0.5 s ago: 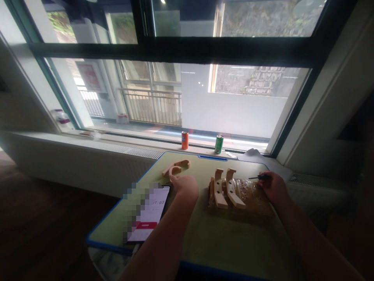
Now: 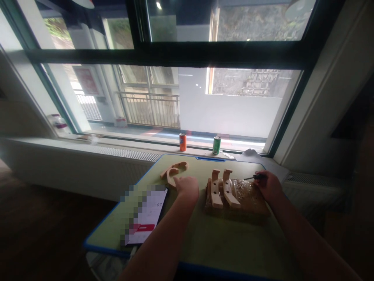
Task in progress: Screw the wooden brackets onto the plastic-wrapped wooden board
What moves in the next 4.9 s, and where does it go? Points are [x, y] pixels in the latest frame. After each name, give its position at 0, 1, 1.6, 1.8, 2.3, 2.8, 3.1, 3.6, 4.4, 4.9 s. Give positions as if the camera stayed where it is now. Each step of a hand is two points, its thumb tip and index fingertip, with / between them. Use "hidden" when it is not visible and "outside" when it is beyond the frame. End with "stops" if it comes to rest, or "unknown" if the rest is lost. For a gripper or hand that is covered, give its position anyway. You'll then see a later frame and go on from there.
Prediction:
curved wooden bracket: [228, 190] [228, 190] [228, 190] [226, 201] [225, 201] [224, 201] [224, 202] [223, 202] stops
plastic-wrapped wooden board: [238, 198] [235, 202] [239, 208] stops
left hand: [193, 183]/[194, 186] [218, 175]/[217, 174] [226, 184]/[228, 183] [226, 184]/[229, 181] [225, 182]/[226, 180] [226, 186]/[225, 188] [226, 186]/[226, 185] [226, 186]/[225, 186] [227, 190]/[226, 188] [227, 189]/[226, 189]
right hand: [259, 172]/[261, 173] [250, 178]/[251, 178] [238, 182]/[237, 174] [233, 179]/[231, 169] [231, 180]/[227, 175] stops

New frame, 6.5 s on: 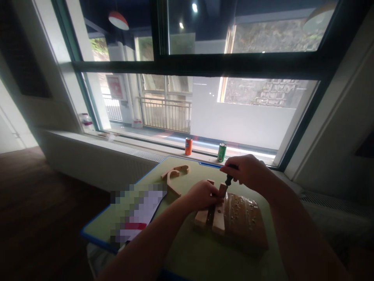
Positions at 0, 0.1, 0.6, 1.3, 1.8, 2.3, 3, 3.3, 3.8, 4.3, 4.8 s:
curved wooden bracket: [219, 211] [220, 210] [220, 212] [221, 211] [221, 211] [222, 212] [227, 216] [228, 218] [228, 218] [228, 215] [228, 215]
right hand: [223, 170]/[229, 176] [223, 172]/[228, 176] [221, 171]/[228, 175] [225, 178]/[231, 178] [227, 176]/[229, 181] [225, 175]/[227, 177] [229, 177]/[232, 181] [229, 179]/[234, 182] [228, 178]/[233, 181] [228, 177]/[231, 179] [229, 176]/[231, 179]

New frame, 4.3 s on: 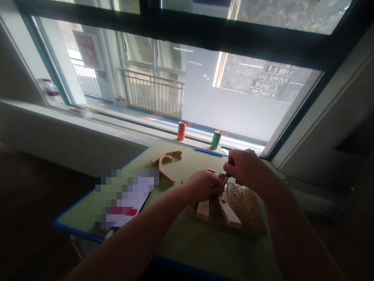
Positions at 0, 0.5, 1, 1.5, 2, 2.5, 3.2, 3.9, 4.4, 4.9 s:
black-handled screwdriver: [228, 174] [228, 173] [227, 172] [233, 171] [231, 173] [237, 175] [232, 170] [232, 169] [231, 170] [229, 170]
left hand: [224, 191]/[219, 191] [224, 189]/[219, 191] [225, 190]/[218, 192] [224, 190]/[221, 189] [215, 178]/[219, 178] [233, 162]/[230, 161] [234, 181]/[238, 174] [230, 178]/[231, 172] [228, 178]/[232, 173] [224, 177]/[230, 170]
right hand: [228, 165]/[231, 167] [229, 164]/[231, 167] [228, 165]/[229, 167] [239, 161]/[230, 151] [231, 158]/[230, 161] [238, 169]/[237, 169] [239, 164]/[232, 158] [238, 162]/[232, 163] [236, 163]/[230, 162] [229, 163]/[225, 159]

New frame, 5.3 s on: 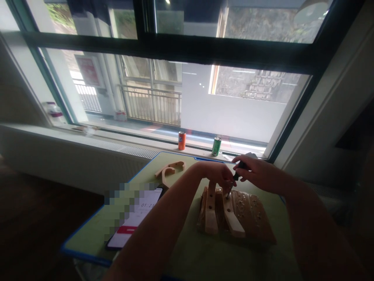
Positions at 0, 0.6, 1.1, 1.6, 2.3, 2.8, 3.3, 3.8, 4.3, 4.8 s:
black-handled screwdriver: [236, 176] [235, 174] [238, 174] [241, 176] [245, 181] stops
left hand: [227, 190]/[236, 187] [226, 198]/[232, 191] [226, 199]/[232, 191] stops
right hand: [239, 171]/[232, 166] [238, 165]/[232, 158] [240, 162]/[237, 163] [246, 170]/[239, 162] [250, 169]/[250, 176] [250, 170]/[245, 168] [248, 166]/[244, 169] [249, 167]/[245, 169] [251, 168]/[249, 172] [249, 168]/[252, 176]

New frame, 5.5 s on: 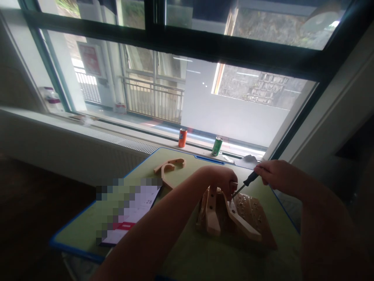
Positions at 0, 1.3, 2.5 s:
black-handled screwdriver: [248, 181] [250, 185] [250, 172]
left hand: [229, 200]/[233, 191] [229, 199]/[239, 189] [228, 191]/[233, 190]
right hand: [253, 168]/[256, 177] [255, 170]/[270, 190] [259, 162]/[254, 165]

